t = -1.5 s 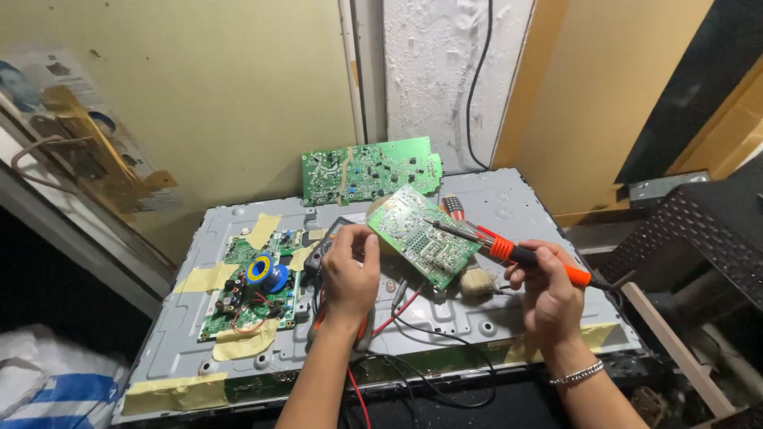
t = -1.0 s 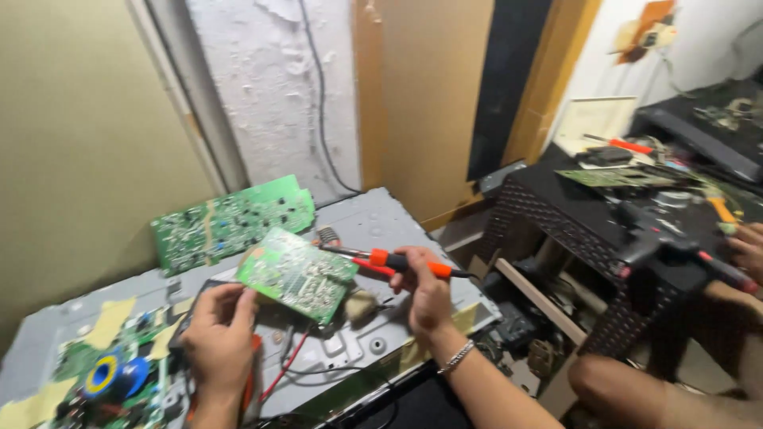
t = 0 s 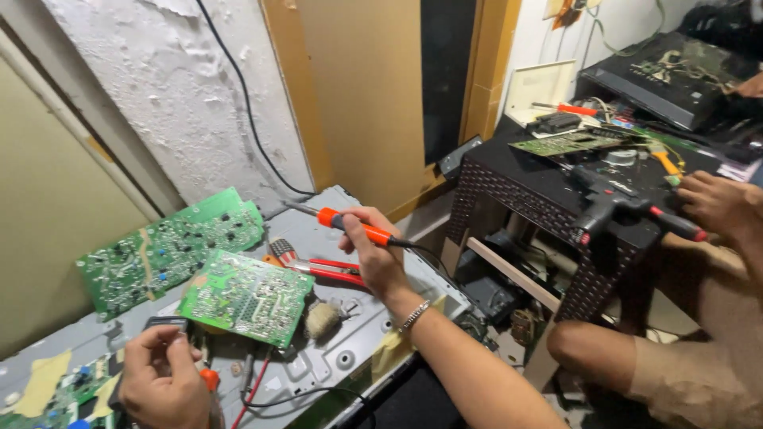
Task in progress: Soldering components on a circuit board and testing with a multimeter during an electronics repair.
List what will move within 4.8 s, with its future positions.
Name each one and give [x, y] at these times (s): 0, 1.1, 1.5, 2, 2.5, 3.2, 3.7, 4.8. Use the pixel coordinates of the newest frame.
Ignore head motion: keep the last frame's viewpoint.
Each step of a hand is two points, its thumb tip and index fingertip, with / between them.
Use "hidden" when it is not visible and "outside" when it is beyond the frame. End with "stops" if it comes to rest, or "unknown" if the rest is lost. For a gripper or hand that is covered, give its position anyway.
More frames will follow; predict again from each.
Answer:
orange soldering iron: [340, 222] [331, 256] [331, 258] [327, 261] [325, 262] [330, 259] [346, 223] [347, 220]
left hand: [172, 338]/[175, 330] [210, 338]/[209, 326] [213, 337]/[214, 327] [221, 336]/[221, 325] [225, 334]/[225, 324] [224, 332]/[225, 321] [198, 332]/[202, 323] [203, 334]/[206, 326]
right hand: [350, 217]/[341, 217] [338, 263]/[334, 247] [339, 262]/[336, 248] [336, 268]/[335, 251] [334, 269]/[332, 252] [338, 267]/[335, 248] [379, 210]/[368, 227] [359, 223]/[363, 218]

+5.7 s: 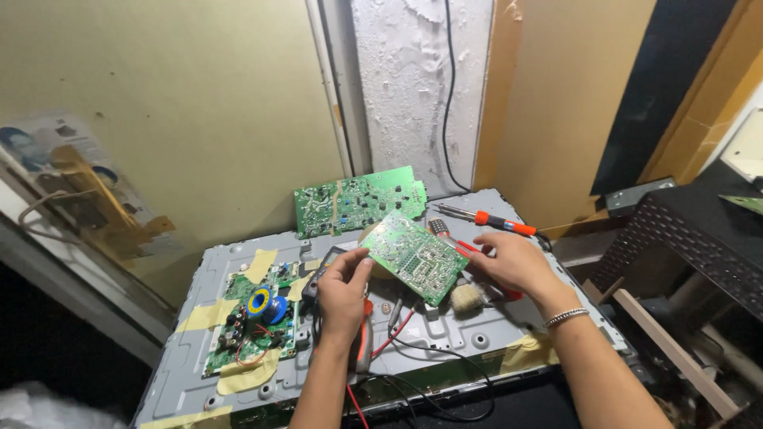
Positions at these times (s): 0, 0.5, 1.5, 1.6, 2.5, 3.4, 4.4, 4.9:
red utility knife: [477, 255] [442, 230] [395, 262] [396, 261] [395, 265] [423, 265] [426, 254] [427, 255]
left hand: [369, 261]/[368, 250] [369, 258]/[368, 249] [364, 256]/[350, 252] [364, 255]/[349, 253] [368, 262]/[354, 256] [396, 268]/[380, 256] [410, 365]/[434, 369] unknown
right hand: [473, 253]/[476, 242] [437, 242]/[435, 224] [399, 267]/[394, 246] [400, 266]/[393, 244] [400, 274]/[391, 251] [407, 275]/[407, 250] [430, 258]/[426, 253] [426, 260]/[425, 256]

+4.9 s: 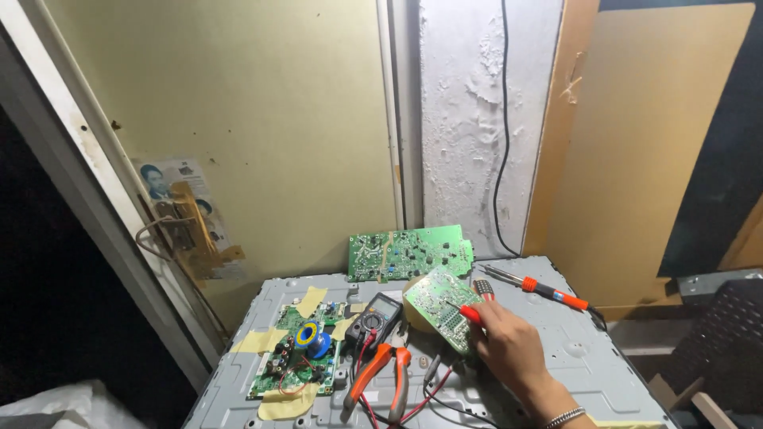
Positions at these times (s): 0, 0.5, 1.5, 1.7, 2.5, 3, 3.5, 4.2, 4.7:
right hand: [470, 318]/[470, 314] [470, 319]/[469, 312] [469, 312]/[469, 306] [463, 316]/[462, 311] [469, 317]/[458, 299] stops

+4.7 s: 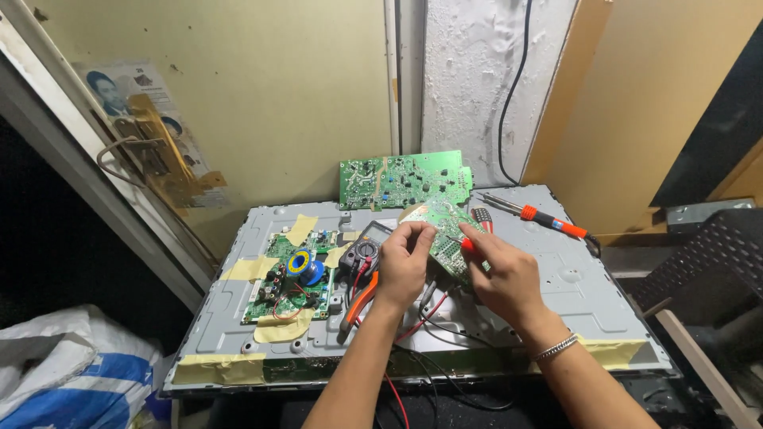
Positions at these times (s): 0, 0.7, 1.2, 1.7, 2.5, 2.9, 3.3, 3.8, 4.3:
red utility knife: [467, 244] [495, 229] [468, 247] [462, 245] [481, 247] [476, 251] [470, 249] [483, 247] [497, 246]
left hand: [432, 230]/[437, 234] [425, 227]/[429, 229] [438, 231]/[440, 233] [439, 234]/[442, 237] [443, 235]/[439, 228] [446, 236]/[439, 229] [445, 235]/[432, 227] [446, 236]/[434, 230] [460, 242]/[455, 233]
right hand: [466, 251]/[459, 224] [493, 238]/[489, 214] [465, 250]/[456, 236] [462, 251]/[452, 238] [473, 249]/[466, 234] [468, 252]/[459, 238] [468, 251]/[458, 239] [474, 242]/[467, 228] [474, 247]/[479, 226]

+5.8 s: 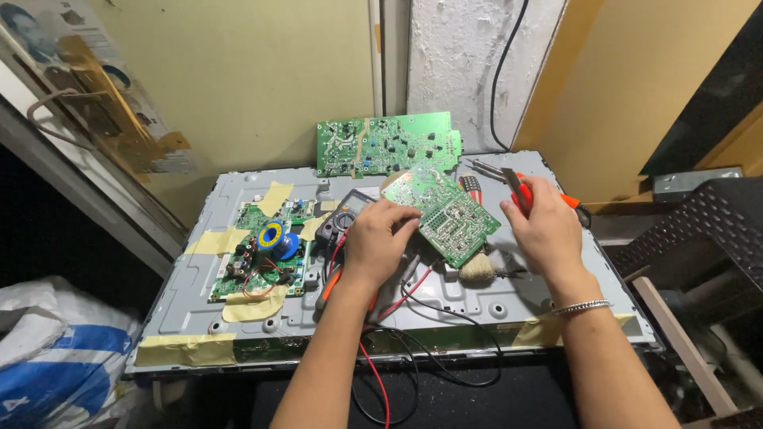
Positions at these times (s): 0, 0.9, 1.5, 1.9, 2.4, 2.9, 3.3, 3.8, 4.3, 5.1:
red utility knife: [522, 193] [510, 207] [510, 206] [510, 206] [509, 206] [508, 206] [509, 208] [521, 227] stops
left hand: [416, 221]/[419, 215] [417, 223]/[420, 220] [422, 223]/[424, 220] [422, 223]/[425, 221] [421, 226]/[427, 224] [422, 227]/[426, 223] [422, 227]/[426, 221] [418, 223]/[422, 214] [399, 211]/[384, 191] [398, 213]/[385, 192]
right hand: [505, 205]/[521, 186] [508, 216]/[517, 203] [509, 216]/[516, 203] [509, 216]/[517, 203] [509, 216]/[517, 203] [508, 217]/[516, 202] [503, 208]/[507, 190] [443, 232]/[434, 222] [435, 225]/[426, 219] [427, 225]/[425, 223]

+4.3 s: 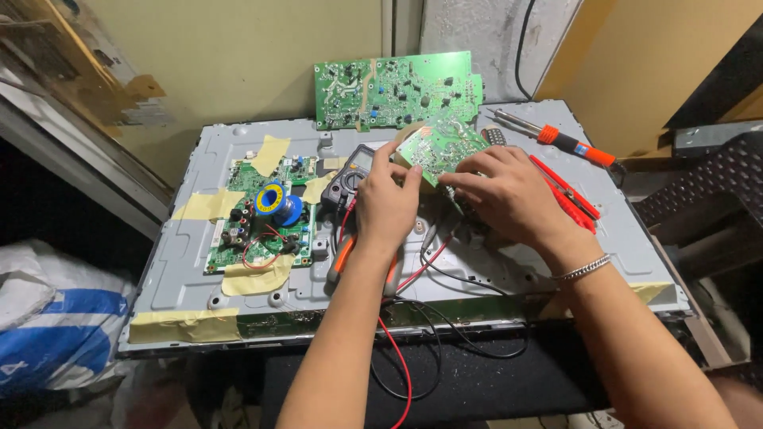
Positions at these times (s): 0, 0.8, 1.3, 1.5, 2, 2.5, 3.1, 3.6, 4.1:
left hand: [417, 171]/[398, 147] [416, 172]/[399, 147] [417, 172]/[400, 147] [417, 172]/[400, 148] [419, 173]/[401, 150] [420, 172]/[401, 148] [411, 151]/[391, 138] [402, 142]/[399, 137] [439, 147]/[441, 134]
right hand: [458, 186]/[448, 179] [450, 186]/[447, 184] [449, 187]/[445, 184] [449, 187]/[445, 183] [450, 189]/[449, 186] [453, 191]/[450, 184] [568, 127]/[553, 130] [676, 150]/[629, 157] [618, 128]/[590, 138]

